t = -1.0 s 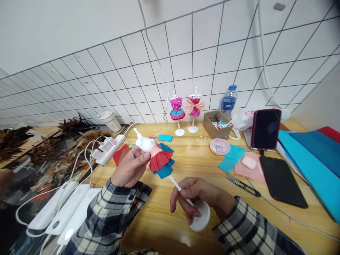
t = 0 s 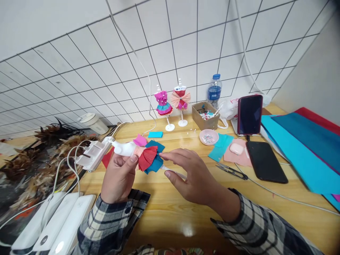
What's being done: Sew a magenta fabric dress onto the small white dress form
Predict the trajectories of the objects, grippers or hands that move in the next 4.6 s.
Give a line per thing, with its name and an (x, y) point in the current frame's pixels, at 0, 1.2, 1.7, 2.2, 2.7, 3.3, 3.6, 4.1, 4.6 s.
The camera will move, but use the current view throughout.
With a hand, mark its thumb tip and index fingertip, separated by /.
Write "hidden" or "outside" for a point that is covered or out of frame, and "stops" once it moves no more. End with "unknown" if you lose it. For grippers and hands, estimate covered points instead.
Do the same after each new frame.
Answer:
small white dress form with red and teal skirt: (146, 157) (165, 148) (179, 140) (179, 136) stops
small dark teal fabric piece: (153, 144) (153, 144) (153, 144) (153, 144) (153, 144) (153, 144) (153, 144) (153, 144) (164, 144)
left hand: (138, 155)/(135, 147) (144, 153)/(140, 130) (157, 167)/(159, 162) (152, 166)/(158, 163) (151, 163)/(157, 160) (152, 163)/(156, 161) (151, 163)/(156, 162) (148, 156)/(149, 153) (168, 154)/(168, 150)
right hand: (167, 173)/(160, 160) (173, 164)/(168, 165) (182, 148)/(179, 150) (184, 149)/(184, 143) (206, 164)/(202, 162) (205, 163)/(201, 163) (206, 164)/(202, 163) (205, 166)/(200, 165) (205, 165)/(199, 164)

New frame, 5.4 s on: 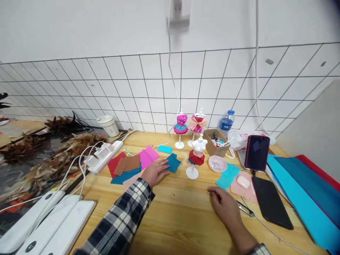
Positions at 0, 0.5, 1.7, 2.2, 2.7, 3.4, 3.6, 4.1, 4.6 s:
red fabric piece: (114, 164) (114, 164) hidden (138, 151) (187, 196) (185, 203) (189, 216) (194, 212) (193, 211)
small dark teal fabric piece: (173, 163) (178, 164) (178, 164) (178, 164) (178, 164) (178, 164) (178, 164) (178, 164) (164, 155)
thin metal ring: (163, 167) (163, 167) (163, 167) (163, 167) (163, 167) (163, 167) (163, 167) (162, 162) (162, 155)
left hand: (166, 169)/(167, 163) (150, 165)/(150, 161) unknown
right hand: (214, 193)/(209, 191) (214, 192)/(208, 190) (214, 192)/(209, 191) (214, 192)/(209, 189) (195, 197)/(195, 187) (212, 214)/(201, 201) (218, 218)/(207, 201) (191, 247)/(187, 209) (186, 243)/(182, 207)

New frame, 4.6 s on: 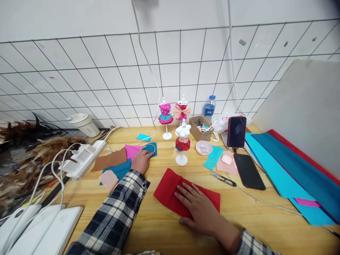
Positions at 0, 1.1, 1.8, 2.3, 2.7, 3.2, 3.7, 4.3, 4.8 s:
red fabric piece: (184, 195) (182, 195) (177, 193) (180, 203) (189, 173) (123, 168) (112, 172) stops
left hand: (152, 156)/(157, 153) (167, 185)/(165, 189) (167, 190)/(166, 190) (168, 177)/(171, 173) (174, 196)/(171, 187) (129, 170)/(128, 161) (135, 156)/(133, 155) (135, 154)/(132, 156) (123, 154)/(122, 156)
right hand: (180, 224)/(173, 194) (201, 193)/(194, 177) (195, 175)/(191, 174) (181, 188)/(178, 176) (192, 179)/(192, 172) (179, 190)/(176, 181) (181, 190)/(176, 185) (181, 190)/(176, 185) (179, 189)/(177, 178)

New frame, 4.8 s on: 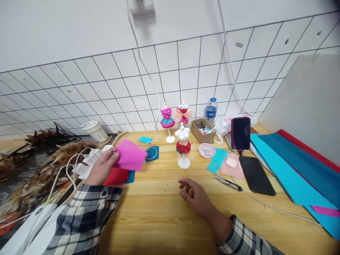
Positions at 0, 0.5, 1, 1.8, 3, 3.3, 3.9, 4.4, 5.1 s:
magenta fabric piece: (130, 155) (185, 180) (184, 186) (178, 190) (181, 185) stops
black thread snips: (229, 184) (229, 184) (229, 184) (222, 181) (194, 222) (189, 222) (192, 223) (201, 204) (201, 196)
left hand: (127, 156)/(126, 158) (176, 185)/(175, 174) (164, 184)/(168, 180) (168, 196)/(169, 188) (175, 194)/(178, 182) (171, 190)/(175, 182) (173, 190)/(175, 180) (174, 192)/(177, 181) (179, 194)/(181, 189)
right hand: (181, 192)/(179, 181) (181, 189)/(180, 189) (208, 173)/(203, 176) (217, 175)/(217, 171) (191, 208)/(190, 222) (188, 210)/(186, 227) (191, 210)/(187, 226) (195, 205)/(194, 211) (189, 196)/(194, 204)

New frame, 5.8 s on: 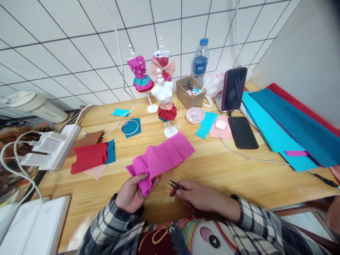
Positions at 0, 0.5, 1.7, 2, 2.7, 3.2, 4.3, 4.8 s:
black thread snips: (178, 186) (180, 188) (176, 183) (174, 183) (173, 182) (173, 184) (173, 181) (172, 180)
left hand: (149, 175)/(151, 163) (156, 164)/(161, 156) (158, 164)/(160, 156) (158, 165)/(161, 157) (161, 167)/(162, 166) (160, 170)/(159, 168) (166, 173)/(167, 174) (167, 174)/(168, 176)
right hand: (174, 188)/(173, 190) (176, 179)/(173, 190) (176, 174)/(172, 186) (173, 175)/(172, 189) stops

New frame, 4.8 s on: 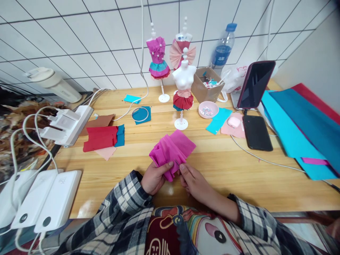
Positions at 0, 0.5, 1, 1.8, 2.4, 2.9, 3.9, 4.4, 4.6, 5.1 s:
magenta fabric piece: (172, 152) (171, 151) (169, 151) (167, 150) (164, 151) (163, 165) (168, 169) stops
black thread snips: (180, 169) (180, 167) (179, 163) (176, 163) (192, 169) (199, 142) (185, 149) (186, 148) (183, 150) (180, 151)
left hand: (175, 162)/(176, 164) (173, 160)/(173, 159) (172, 161)/(171, 156) (170, 159)/(169, 156) (158, 154)/(161, 147) (133, 195)/(162, 171) (171, 152)/(170, 142) (172, 155)/(172, 143) stops
right hand: (180, 165)/(180, 178) (180, 163)/(180, 175) (178, 160)/(178, 170) (174, 160)/(171, 164) (187, 168)/(189, 175) (181, 151)/(194, 149) (189, 140)/(193, 151) (189, 141)/(193, 150) (186, 142)/(190, 151) (181, 145)/(184, 152)

